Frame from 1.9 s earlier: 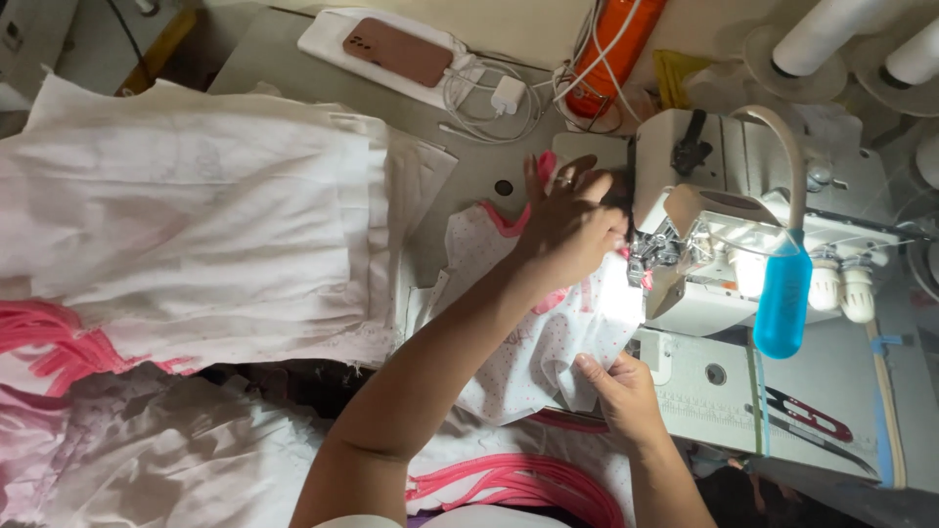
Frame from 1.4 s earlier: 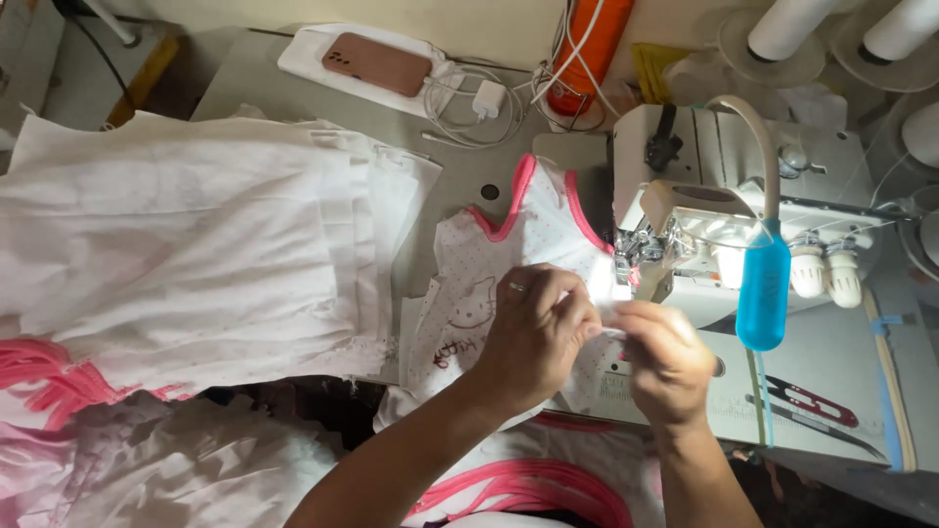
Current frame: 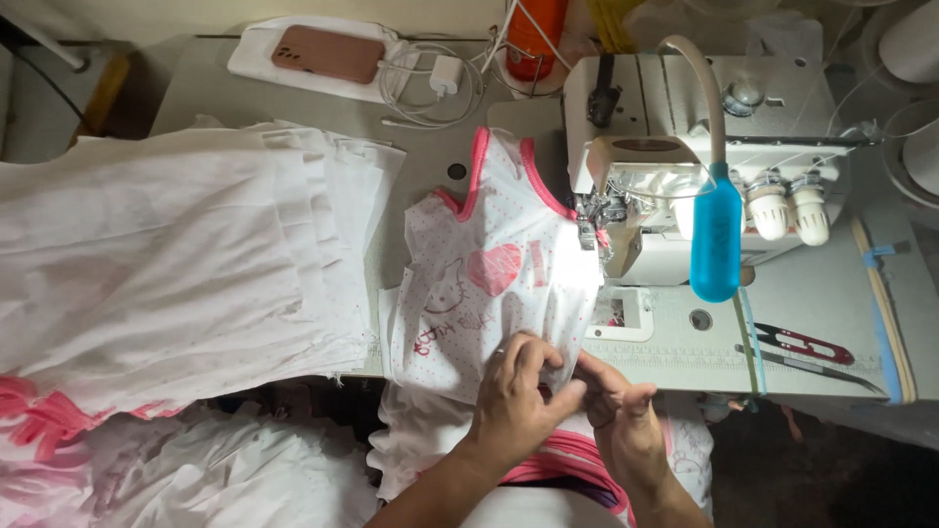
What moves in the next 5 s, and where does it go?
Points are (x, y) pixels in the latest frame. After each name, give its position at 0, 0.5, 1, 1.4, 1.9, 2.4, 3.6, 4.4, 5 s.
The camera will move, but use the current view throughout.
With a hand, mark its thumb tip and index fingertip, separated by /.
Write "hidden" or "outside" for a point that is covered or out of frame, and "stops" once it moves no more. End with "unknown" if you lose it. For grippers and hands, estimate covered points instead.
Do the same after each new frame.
white baby top with pink trim: (496, 282) (497, 284) (497, 284) (497, 284) (500, 286) (504, 289) (478, 270) (527, 419) (68, 290)
left hand: (575, 385)/(553, 365) (531, 391)/(523, 379) (531, 387)/(532, 388) (507, 373)/(506, 376) (564, 430)/(563, 425) (600, 457)/(618, 450) (442, 266)/(444, 237) (296, 424)/(309, 389) outside
right hand: (648, 385)/(573, 350) (583, 354)/(562, 369) (625, 384)/(542, 347) (557, 376)/(562, 380) (585, 396)/(605, 401) (618, 443)/(595, 405) (557, 381)/(574, 287) unknown

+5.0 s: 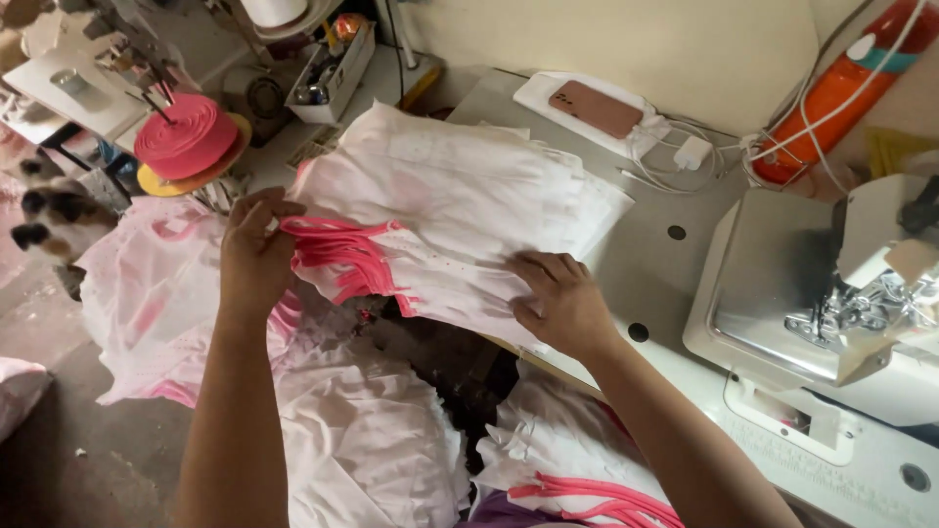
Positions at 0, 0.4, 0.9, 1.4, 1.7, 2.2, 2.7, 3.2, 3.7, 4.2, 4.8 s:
white baby top with pink trim: (440, 198) (436, 193) (448, 198) (482, 197) stops
white baby top with pink trim: (565, 447) (565, 447) (565, 447) (565, 447) (565, 447) (811, 517) (706, 442) (720, 377) (686, 381) (708, 377) (729, 359)
left hand: (287, 232)/(299, 207) (292, 229)/(309, 218) (357, 222)/(346, 196) unknown
right hand: (518, 290)/(511, 262) (564, 278)/(549, 277) (810, 448)/(831, 429) (813, 480)/(812, 464) outside outside outside (720, 434)/(732, 413) (715, 426)/(720, 419) (789, 463)/(790, 457) (740, 455)/(731, 438)

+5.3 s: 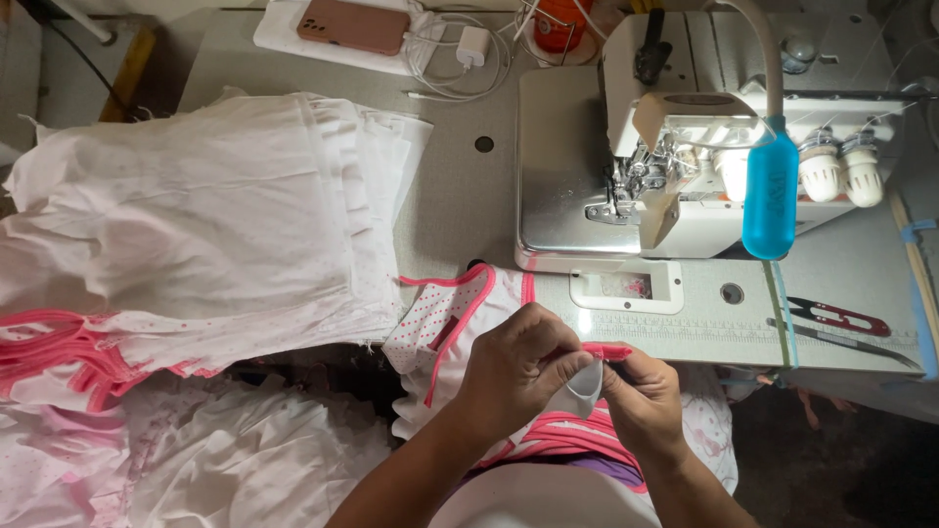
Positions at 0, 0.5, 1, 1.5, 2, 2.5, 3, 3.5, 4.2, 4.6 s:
white baby top with pink trim: (469, 345) (471, 342) (472, 336) (475, 333) (484, 339) (513, 422) (481, 264) (491, 258) (489, 250) (487, 243)
left hand: (589, 356)/(574, 352) (590, 347)/(577, 343) (578, 355)/(567, 350) (565, 371)/(559, 369) (556, 404)/(550, 397) (518, 390)/(514, 391) (612, 221)/(606, 219) (598, 229)/(609, 230) (607, 213)/(609, 219) (601, 208)/(598, 228)
right hand: (595, 369)/(583, 351) (616, 352)/(615, 332) (609, 372)/(594, 355) (583, 390)/(581, 397) (602, 392)/(603, 377) (563, 462)/(574, 478) (591, 286)/(580, 267) (600, 294)/(588, 275) (601, 291)/(591, 275) (616, 285)/(608, 267)

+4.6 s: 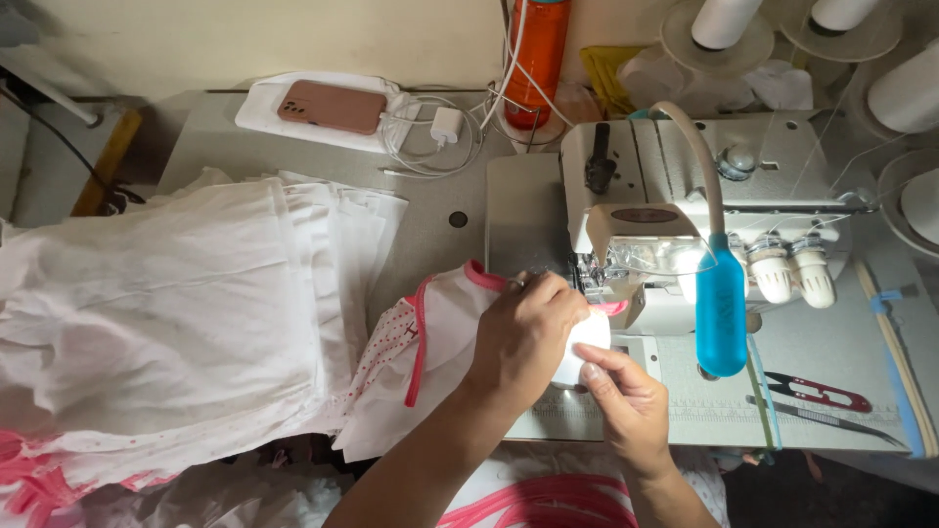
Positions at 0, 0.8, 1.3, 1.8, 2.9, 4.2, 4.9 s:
white baby top with pink trim: (448, 349) (458, 322) (463, 322) (454, 321) (443, 328) (534, 418) (587, 461)
left hand: (565, 301)/(563, 324) (560, 241)/(545, 165) (560, 231)/(555, 176) (551, 260)/(550, 266) (539, 288)/(562, 283) (673, 422)/(671, 389) (529, 463)/(528, 455)
right hand: (588, 372)/(579, 351) (576, 355)/(583, 326) (578, 352)/(589, 326) (579, 356)/(590, 328) (610, 328)/(615, 336) (695, 431)/(663, 364) (679, 368)/(698, 353)

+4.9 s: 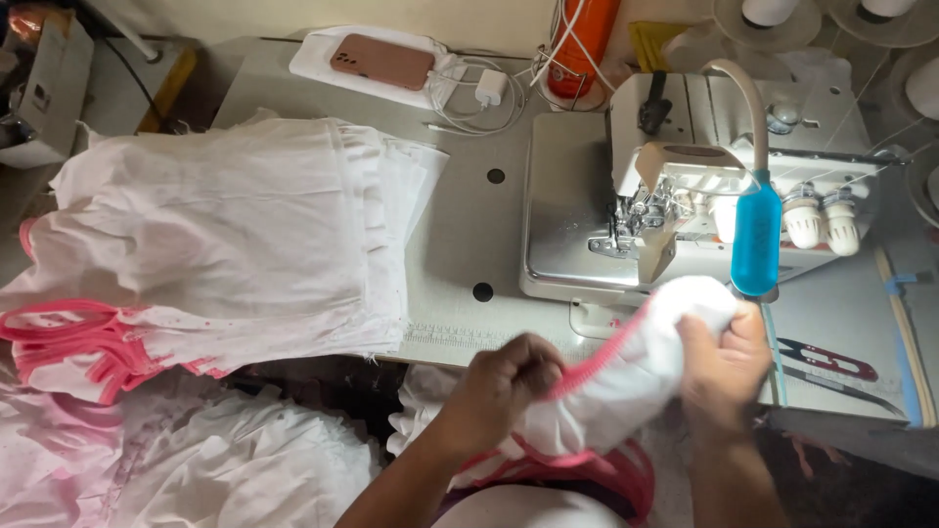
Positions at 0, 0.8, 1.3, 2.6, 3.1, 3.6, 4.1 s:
white baby top with pink trim: (609, 389) (577, 391) (525, 426) (542, 312) (492, 399) (430, 463) (478, 375)
left hand: (559, 377)/(559, 371) (541, 364)/(531, 396) (517, 356)/(500, 379) (615, 327)/(602, 312) (582, 348)/(593, 335) (512, 366)/(528, 311) (535, 374)/(526, 411)
right hand: (701, 317)/(720, 305) (612, 389)/(608, 381) (604, 429)/(593, 421) (614, 337)/(608, 321) unknown

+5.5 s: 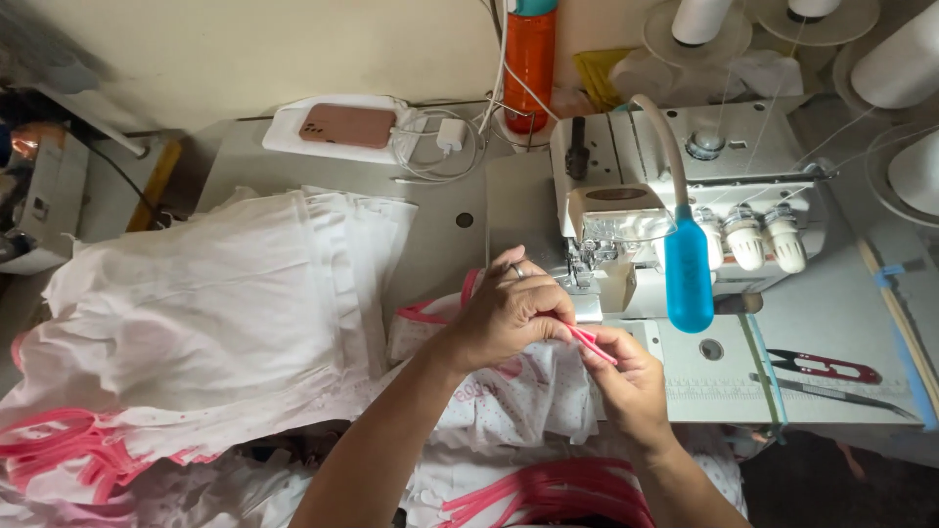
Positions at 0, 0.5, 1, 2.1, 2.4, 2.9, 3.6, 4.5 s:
white baby top with pink trim: (506, 374) (502, 375) (509, 378) (505, 376) (511, 377) (507, 361) (516, 332) (515, 328)
left hand: (574, 334)/(561, 323) (574, 339)/(561, 325) (575, 332)/(552, 322) (573, 321)/(554, 306) (568, 304)/(554, 286) (582, 302)/(563, 308) (544, 233)/(534, 202) (524, 231)/(561, 215)
right hand: (584, 352)/(576, 332) (589, 335)/(581, 328) (590, 337)/(583, 328) (580, 342)/(581, 319) (577, 352)/(573, 363) (583, 392)/(569, 386) (583, 365)/(576, 347) (581, 369)/(574, 352)

